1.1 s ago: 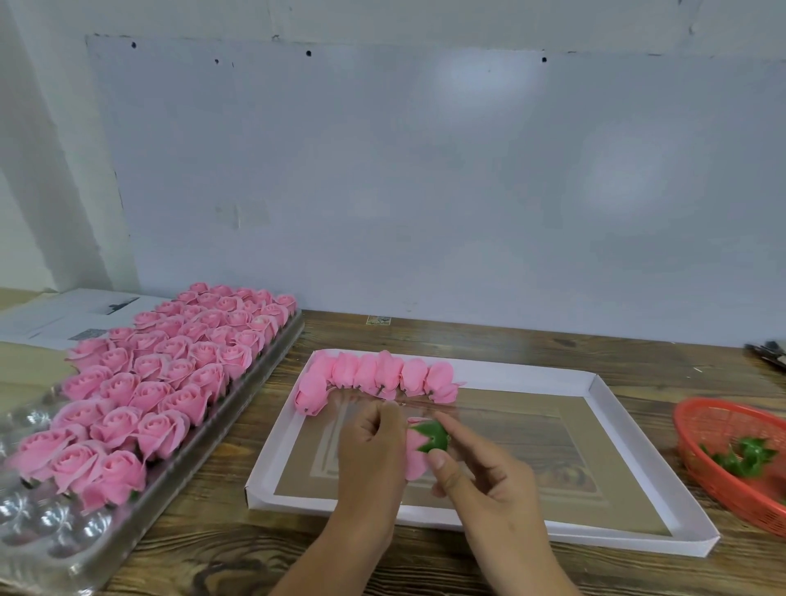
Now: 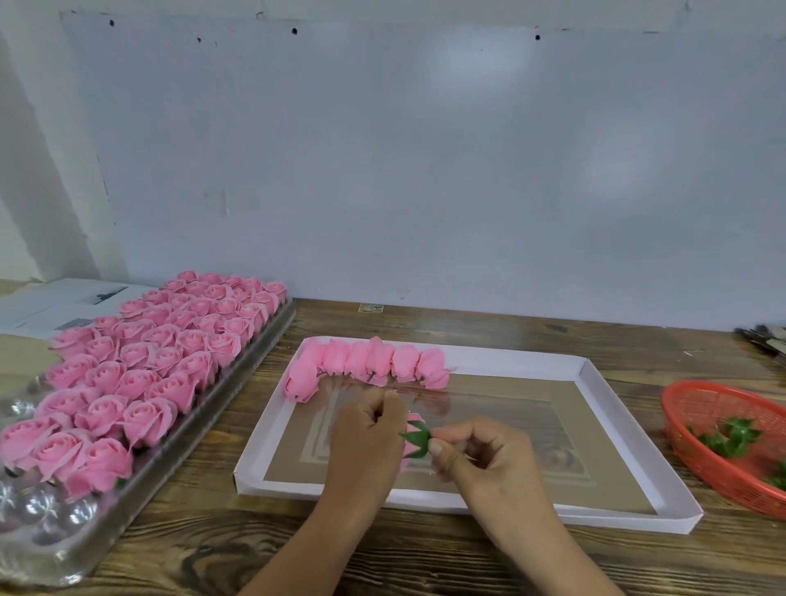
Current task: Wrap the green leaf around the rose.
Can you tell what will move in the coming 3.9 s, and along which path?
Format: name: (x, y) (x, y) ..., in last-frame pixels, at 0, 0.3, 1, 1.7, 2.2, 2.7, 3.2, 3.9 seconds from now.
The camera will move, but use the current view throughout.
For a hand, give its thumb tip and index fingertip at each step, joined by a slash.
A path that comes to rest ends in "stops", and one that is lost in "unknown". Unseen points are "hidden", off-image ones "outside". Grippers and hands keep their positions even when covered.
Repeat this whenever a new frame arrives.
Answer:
pink rose: (409, 439) (413, 437) (452, 416) (444, 424) (440, 437) (446, 434) (465, 421) (450, 422)
green leaf calyx: (418, 439) (435, 451) hidden hidden hidden hidden hidden hidden
left hand: (392, 395)/(413, 434) (421, 400)/(419, 434) (472, 420)/(451, 394) (485, 459)/(472, 407) (470, 419)/(471, 416) (447, 394)/(458, 376) (461, 403)/(478, 382) (479, 438)/(473, 397)
right hand: (428, 445)/(425, 444) (417, 475)/(407, 410) (428, 451)/(412, 418) (434, 453)/(411, 436) (420, 456)/(411, 445) (421, 453)/(416, 451) (445, 443)/(426, 417) (436, 451)/(419, 424)

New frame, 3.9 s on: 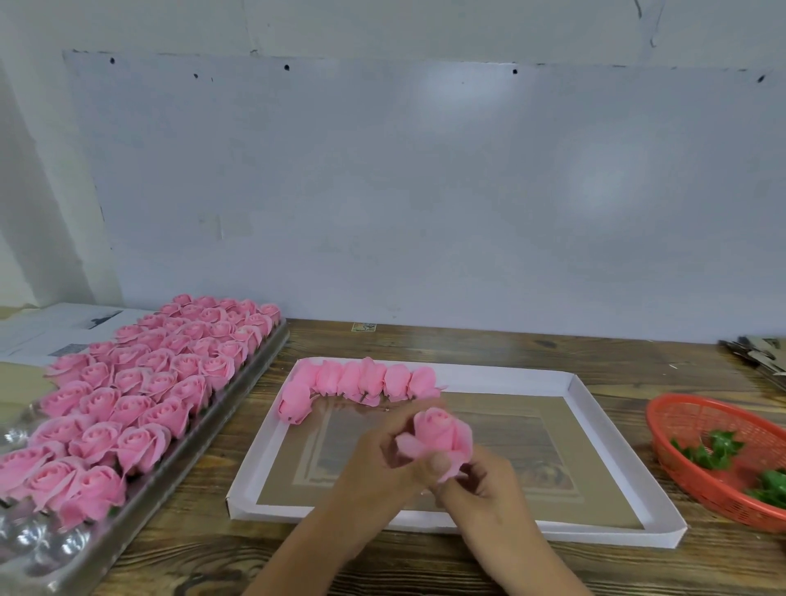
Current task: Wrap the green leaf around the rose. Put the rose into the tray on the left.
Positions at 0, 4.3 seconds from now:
right hand: (424, 471)/(407, 444) (438, 468)/(428, 421)

